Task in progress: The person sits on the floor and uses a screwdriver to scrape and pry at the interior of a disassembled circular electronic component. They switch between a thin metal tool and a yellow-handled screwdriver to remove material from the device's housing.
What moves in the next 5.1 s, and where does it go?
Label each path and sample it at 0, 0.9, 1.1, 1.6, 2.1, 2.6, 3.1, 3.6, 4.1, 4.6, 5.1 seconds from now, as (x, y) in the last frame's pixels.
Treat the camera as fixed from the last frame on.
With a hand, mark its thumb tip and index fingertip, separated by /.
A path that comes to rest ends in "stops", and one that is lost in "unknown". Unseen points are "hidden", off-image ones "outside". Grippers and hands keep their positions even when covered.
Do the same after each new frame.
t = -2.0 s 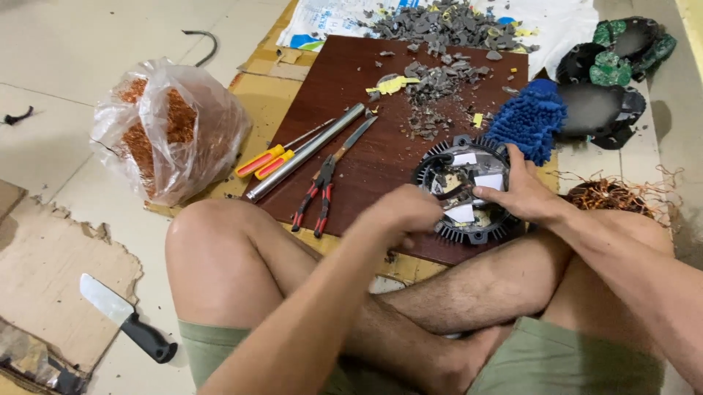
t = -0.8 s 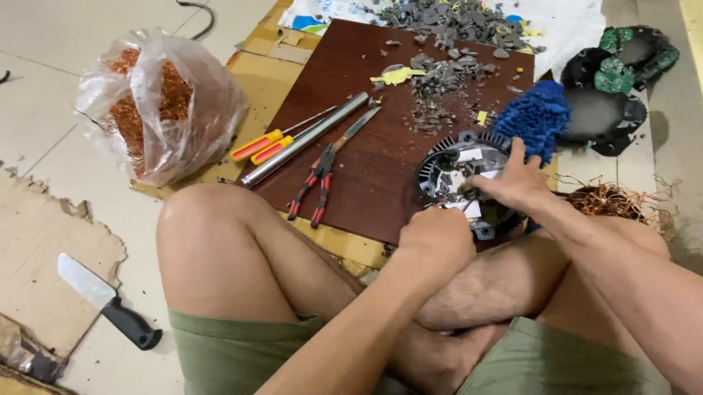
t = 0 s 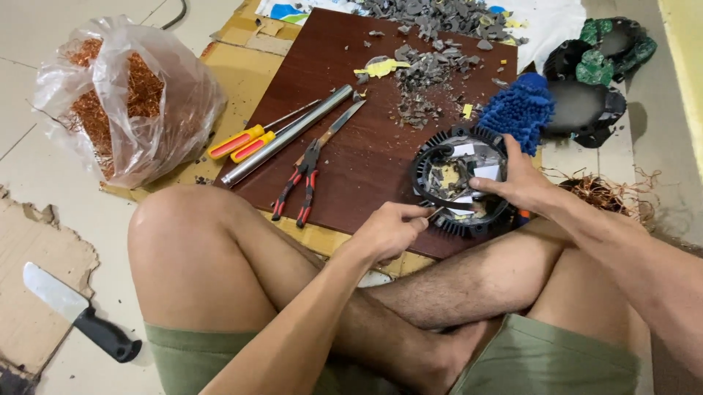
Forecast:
round black finned housing: (464, 180) (469, 171) (466, 178) (457, 188) (459, 186) (465, 192) (462, 185) (463, 193) (457, 194) stops
thin blue-handled screwdriver: (428, 217) (461, 192) (441, 206) (424, 219) (414, 223) (421, 211) (433, 203) (446, 195) (418, 215) (434, 201) (427, 203)
left hand: (419, 224)/(427, 219) (455, 218)/(455, 218) (429, 215)/(443, 209) (412, 232)/(421, 222) (403, 228)/(412, 219) (409, 220)/(419, 214) (453, 223)/(453, 221) (437, 210)/(436, 210) (406, 230)/(415, 230) (424, 220)/(436, 206) (414, 227)/(421, 218)
right hand: (463, 180)/(499, 134) (476, 170)/(523, 136) (473, 180)/(513, 141) (463, 160)/(494, 143) (469, 168)/(492, 152) (471, 174)/(490, 156) (474, 170)/(501, 155) (474, 173)/(507, 164) (466, 170)/(500, 157) (468, 171)/(501, 157) (469, 175)/(500, 160)

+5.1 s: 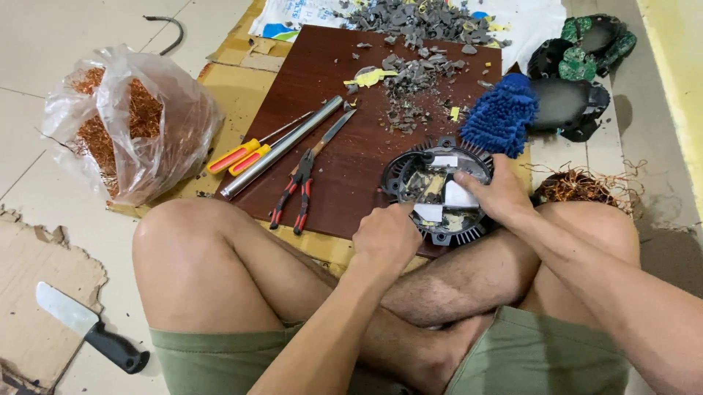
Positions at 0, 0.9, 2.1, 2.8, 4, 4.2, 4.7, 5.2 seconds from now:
round black finned housing: (443, 192) (452, 111) (454, 181) (444, 188) (444, 194) stops
thin blue-handled screwdriver: (416, 202) (370, 208) (378, 229) (381, 226) (400, 198) (410, 202) stops
left hand: (405, 226)/(413, 217) (361, 219)/(370, 204) (378, 243)/(380, 223) (382, 244)/(381, 225) (385, 222)/(394, 207) (392, 234)/(398, 210) (394, 223)/(391, 216) (405, 228)/(408, 223)
right hand: (456, 172)/(486, 156) (461, 117)/(492, 92) (482, 167)/(477, 162) (457, 170)/(477, 181) (450, 176)/(470, 183) (461, 181)/(481, 184) (469, 183)/(489, 185) (454, 183)/(473, 189)

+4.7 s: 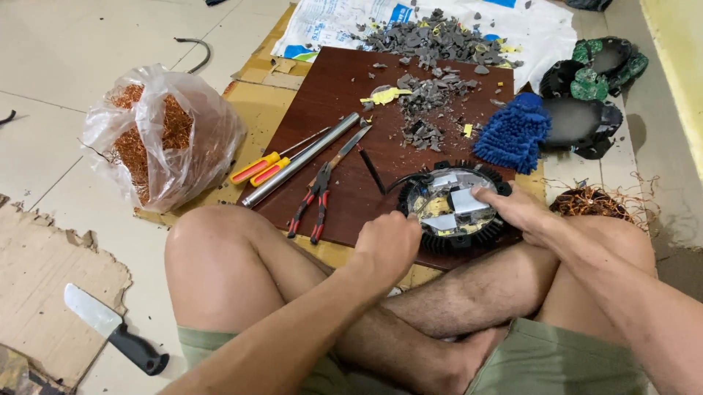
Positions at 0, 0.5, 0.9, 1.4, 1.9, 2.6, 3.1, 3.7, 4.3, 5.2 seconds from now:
left hand: (404, 234)/(402, 227) (416, 238)/(418, 234) (403, 230)/(411, 226) (404, 231)/(410, 222) (406, 237)/(411, 221) (411, 197)/(403, 199) (415, 236)/(416, 238) (420, 230)/(419, 216) (422, 237)/(427, 229) (419, 237)/(421, 215)
right hand: (478, 194)/(498, 197) (463, 194)/(482, 200) (473, 190)/(491, 191) (467, 191)/(490, 190) (460, 192)/(482, 192) (475, 196)/(498, 194) (461, 192)/(482, 193) (464, 192)/(483, 193) (471, 191)/(490, 194) (464, 190)/(486, 192)

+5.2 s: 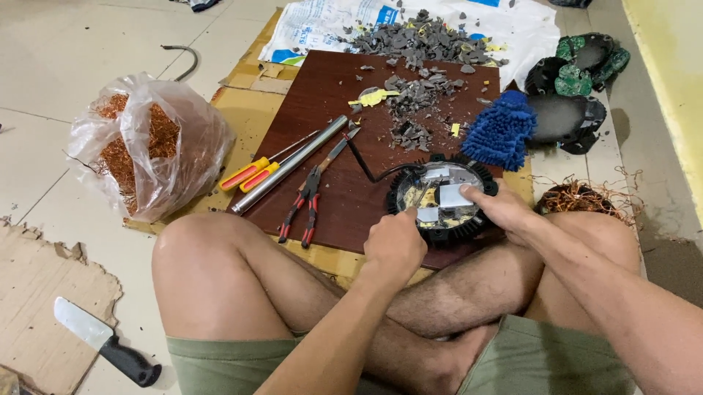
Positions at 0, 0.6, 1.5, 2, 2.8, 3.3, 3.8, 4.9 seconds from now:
round black finned housing: (443, 200) (449, 199) (447, 200) (444, 198) (442, 197) (444, 196) (442, 197) (429, 209)
thin blue-handled screwdriver: (417, 204) hidden hidden (420, 203) (427, 202) (427, 207) (422, 220) (417, 213)
left hand: (410, 235)/(412, 213) (424, 205)/(420, 205) (426, 214)/(421, 217) (425, 234)/(413, 209) (429, 230)/(421, 211) (425, 225)/(423, 212) (418, 218)/(417, 213) (420, 238)/(415, 230)
right hand: (454, 187)/(475, 189) (472, 187)/(491, 187) (466, 190)/(487, 189) (461, 186)/(479, 187) (455, 186)/(477, 187) (457, 186)/(476, 188) (455, 185)/(477, 188) (447, 170)/(459, 173)

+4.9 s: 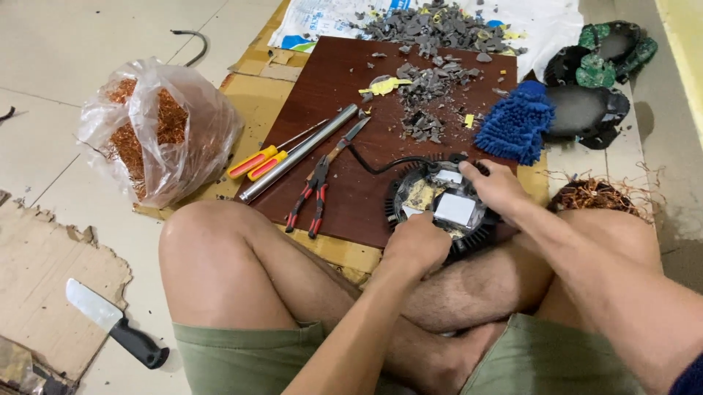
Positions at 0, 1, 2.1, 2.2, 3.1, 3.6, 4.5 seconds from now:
round black finned housing: (442, 204) (443, 207) (442, 211) (443, 210) (446, 186) (448, 177) (448, 179)
thin blue-handled screwdriver: (429, 208) (431, 205) (396, 212) (386, 221) (376, 178) (361, 209) (359, 200)
left hand: (433, 233)/(427, 225) (433, 223)/(434, 222) (401, 224)/(394, 217) (388, 238)/(386, 224) (371, 193)/(380, 186) (360, 224)/(358, 220) (371, 233)/(364, 230)
right hand: (462, 165)/(473, 168) (472, 176)/(484, 186) (457, 178)/(472, 179) (445, 175)/(457, 166) (469, 162)/(493, 167) (481, 157)/(503, 167) (473, 178)/(497, 177)

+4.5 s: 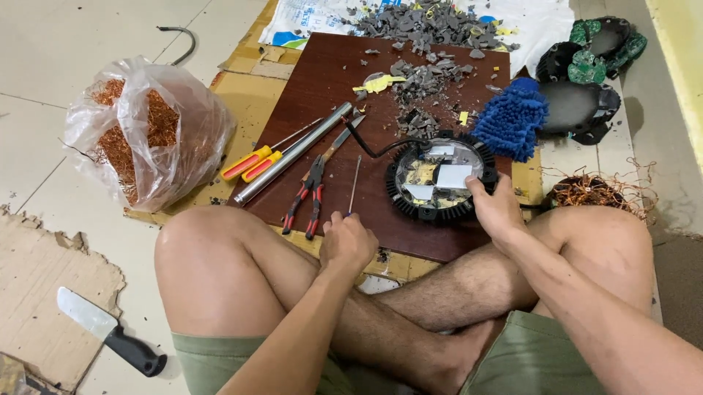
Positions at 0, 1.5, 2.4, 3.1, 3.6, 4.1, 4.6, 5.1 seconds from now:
round black finned housing: (442, 178) (441, 179) (439, 177) (438, 176) (437, 186) (448, 198) (437, 209) (438, 209)
yellow and red screwdriver: (269, 162) (269, 162) (269, 162) (274, 165) (280, 175) (331, 195) (389, 256) (400, 230)
silver metal tube: (293, 153) (293, 153) (293, 153) (315, 140) (303, 158) (296, 163) stops
left hand: (365, 235)/(357, 231) (366, 234)/(351, 222) (363, 224)/(348, 216) (269, 170)/(252, 163) (278, 186)/(268, 182) (342, 207)/(327, 208) (394, 265)/(384, 265) (406, 240)/(395, 242)
right hand: (466, 177)/(490, 175) (465, 179)/(490, 179) (464, 177)/(485, 178) (466, 173)/(487, 177) (462, 185)/(492, 189) (478, 173)/(494, 158) (478, 188)/(483, 178) (473, 192)/(483, 180)

